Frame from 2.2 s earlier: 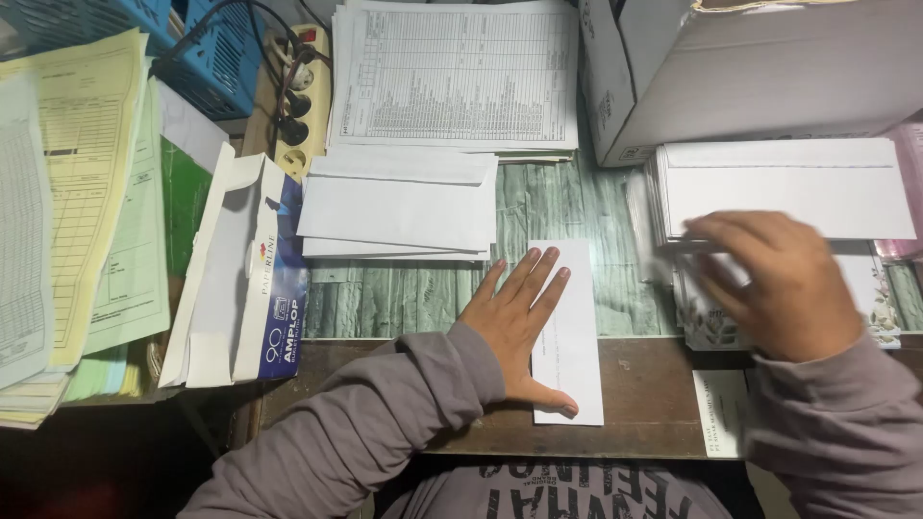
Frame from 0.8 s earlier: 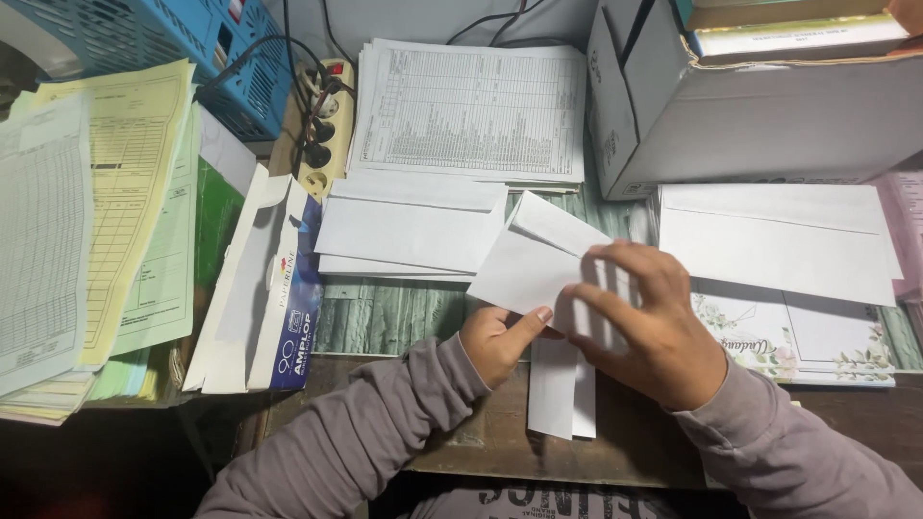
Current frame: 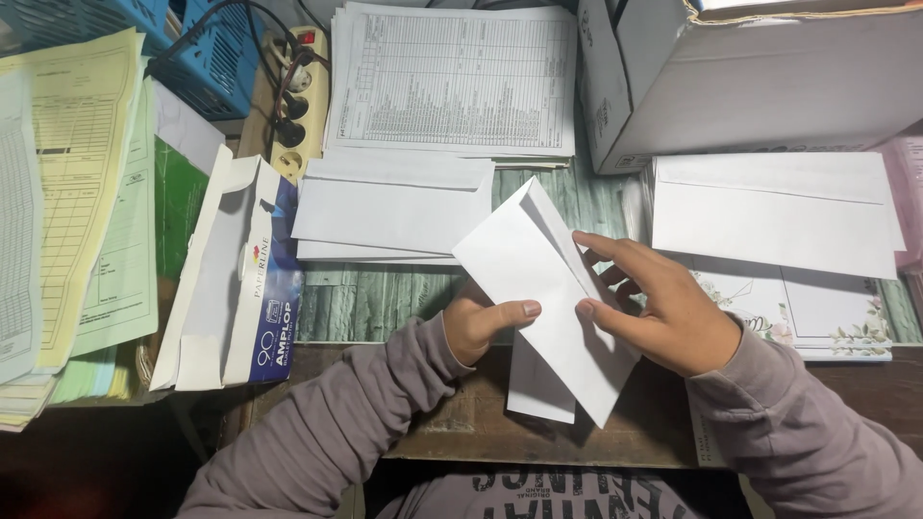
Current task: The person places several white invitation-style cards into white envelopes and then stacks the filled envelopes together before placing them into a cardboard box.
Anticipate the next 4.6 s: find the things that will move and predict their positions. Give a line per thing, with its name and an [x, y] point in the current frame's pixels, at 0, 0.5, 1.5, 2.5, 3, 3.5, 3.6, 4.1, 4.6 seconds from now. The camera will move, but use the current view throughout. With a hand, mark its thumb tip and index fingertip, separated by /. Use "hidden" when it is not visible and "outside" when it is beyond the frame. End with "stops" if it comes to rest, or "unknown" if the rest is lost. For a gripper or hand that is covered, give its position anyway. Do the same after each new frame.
folded white paper letter: [539, 378] [539, 378] [539, 378] [557, 359] [577, 366] [594, 292] [597, 278] [650, 270] [650, 290]
white envelope: [552, 300] [557, 288] [537, 288] [505, 293] [502, 290] [492, 280] [493, 280] [500, 270] [497, 264]
left hand: [549, 309]/[557, 291] [537, 288]/[548, 271] [564, 321]/[461, 189] [503, 300]/[491, 193] [504, 292]/[482, 187] [485, 279]/[442, 183] [491, 277]/[440, 185] [523, 279]/[422, 183] [523, 272]/[421, 183]
right hand: [583, 300]/[576, 230] [596, 297]/[578, 233] [565, 330]/[555, 318] [582, 351]/[540, 304] [600, 359]/[579, 321] [613, 304]/[615, 278] [662, 276]/[616, 261] [716, 268]/[656, 189] [672, 293]/[635, 238]

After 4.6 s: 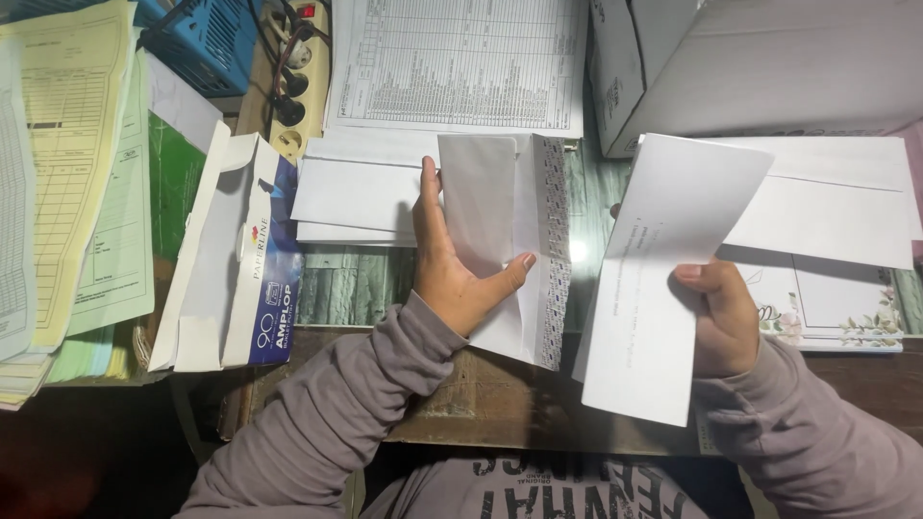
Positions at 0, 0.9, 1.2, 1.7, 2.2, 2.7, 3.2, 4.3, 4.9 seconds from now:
folded white paper letter: [663, 274] [600, 257] [602, 229] [579, 237] [577, 255] [587, 266] hidden hidden hidden
white envelope: [502, 248] [497, 242] [500, 242] [491, 234] [496, 242] [541, 247] [546, 268] [570, 299] [541, 177]
left hand: [529, 256]/[425, 162] [531, 256]/[430, 163] [531, 259]/[428, 163] [519, 247]/[417, 163] [530, 259]/[419, 161] [513, 248]/[449, 170] [529, 262]/[502, 188] [419, 196]/[399, 146] [359, 166]/[307, 138]
right hand: [681, 280]/[645, 223] [624, 256]/[615, 240] [584, 289]/[621, 216] [567, 317]/[596, 232] [580, 291]/[587, 227] [600, 272]/[615, 234] [600, 282]/[583, 232] [605, 296]/[592, 234] [581, 205]/[590, 152]

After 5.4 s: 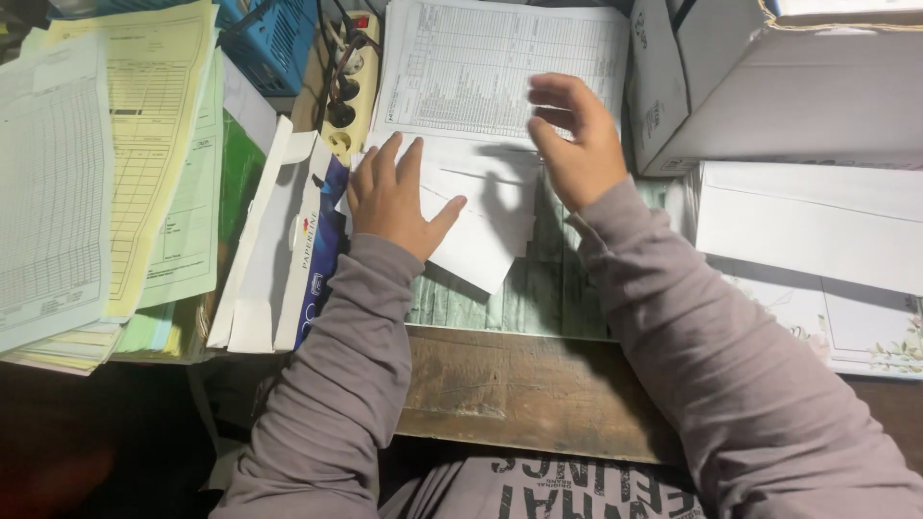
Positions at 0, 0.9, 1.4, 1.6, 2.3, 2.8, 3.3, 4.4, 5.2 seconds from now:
white envelope: [440, 223] [451, 220] [448, 217] [447, 218] [444, 216] [447, 225] [447, 226] [480, 258] [479, 252]
stack of filled white envelopes: [450, 180] [456, 192] [456, 189] [455, 189] [453, 193] [454, 202] [454, 205] [466, 247] [468, 239]
left hand: [460, 198]/[418, 142] [442, 184]/[391, 152] [438, 178]/[385, 148] [437, 178]/[384, 148] [430, 187]/[377, 146] [431, 194]/[389, 160] [472, 281]/[459, 164] [497, 323]/[503, 189] [465, 288]/[493, 251]
right hand: [536, 119]/[528, 85] [547, 183]/[538, 164] [545, 200]/[526, 151] [535, 200]/[520, 145] [541, 172]/[548, 128] [503, 201]/[527, 168] [490, 219]/[505, 164] [513, 253]/[516, 207] [529, 178]/[515, 194]

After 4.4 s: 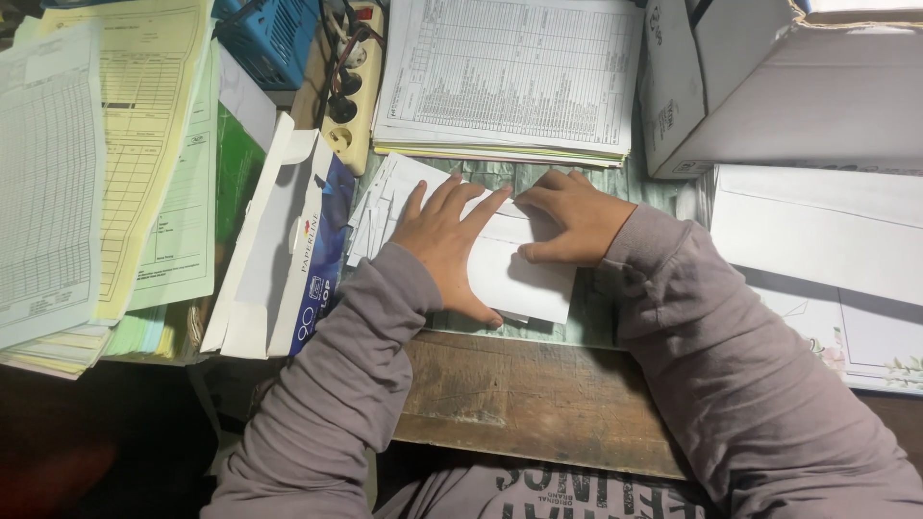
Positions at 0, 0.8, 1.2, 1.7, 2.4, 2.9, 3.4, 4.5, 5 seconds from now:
white envelope: [483, 259] [482, 254] [486, 231] [478, 238] [476, 261] [475, 260] [479, 254] hidden hidden
stack of filled white envelopes: [469, 248] [471, 241] [477, 245] [473, 248] [472, 253] [474, 252] [480, 250] [617, 202] [653, 337]
left hand: [500, 327]/[508, 188] [467, 292]/[496, 253] [431, 244]/[496, 201] [475, 314]/[487, 201] [478, 319]/[509, 192] [485, 322]/[516, 197] [492, 317]/[516, 200] [507, 207]/[477, 143] [525, 327]/[529, 303]
right hand: [517, 255]/[521, 206] [535, 179]/[520, 194] [544, 154]/[516, 185] [513, 205]/[513, 192] [507, 253]/[514, 219] [559, 214]/[549, 191] [547, 254]/[562, 225] [705, 236]/[726, 195] [741, 370]/[779, 352]

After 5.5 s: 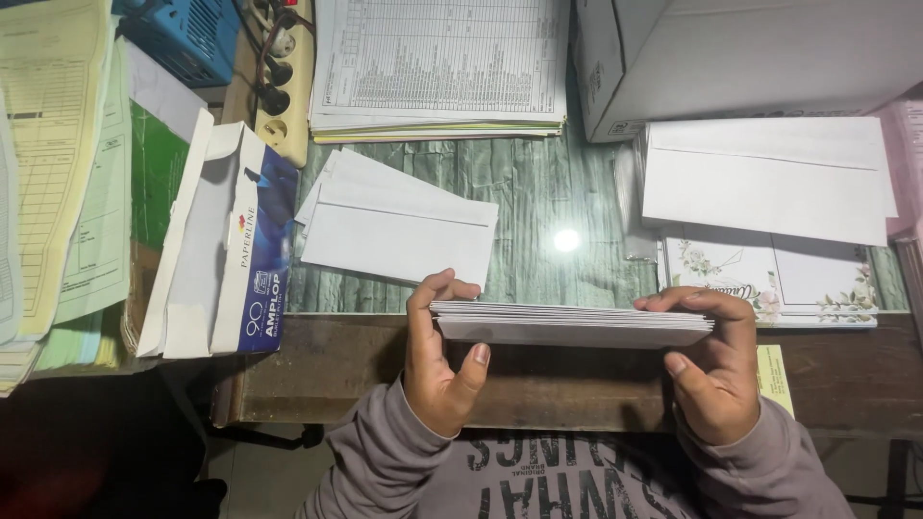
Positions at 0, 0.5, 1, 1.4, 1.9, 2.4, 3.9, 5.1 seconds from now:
stack of filled white envelopes: [573, 324] [574, 338] [555, 337] [565, 362] [569, 366] [661, 318] [854, 395] [769, 237]
blue and white cardboard envelope box: [221, 242] [221, 242] [221, 242] [221, 242] [221, 242] [217, 235] [589, 303] [553, 277]
left hand: [479, 345]/[452, 278] [475, 364]/[472, 314] [440, 365]/[441, 311] [454, 368]/[449, 333] [457, 305]/[430, 249] [241, 266]/[201, 216] [562, 343]/[593, 342] [486, 329]/[473, 283]
right hand: [676, 353]/[689, 307] [645, 360]/[677, 333] [639, 367]/[656, 328] [653, 390]/[652, 307] [592, 359]/[558, 297] [674, 305]/[647, 289] [865, 390]/[829, 430] [795, 272]/[822, 189]

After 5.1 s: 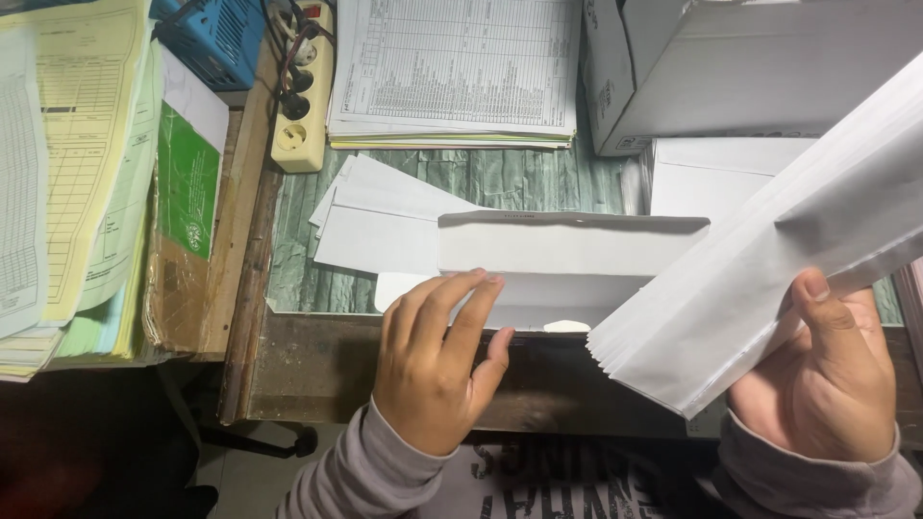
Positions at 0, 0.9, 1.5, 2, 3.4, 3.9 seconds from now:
stack of filled white envelopes: [779, 245] [770, 250] [771, 237] [570, 307] [571, 321] [585, 341]
blue and white cardboard envelope box: [570, 281] [562, 278] [561, 286] [574, 284] [587, 293] [597, 310]
left hand: [508, 327]/[498, 282] [508, 331]/[496, 336] [518, 339]/[485, 295] [519, 345]/[405, 270] [518, 352]/[495, 300] [528, 335]/[535, 361]
right hand: [805, 276]/[827, 203] [825, 279]/[871, 233] [720, 263]/[808, 192] [615, 310]/[603, 296] [601, 358]/[583, 300] [653, 369]/[614, 349]

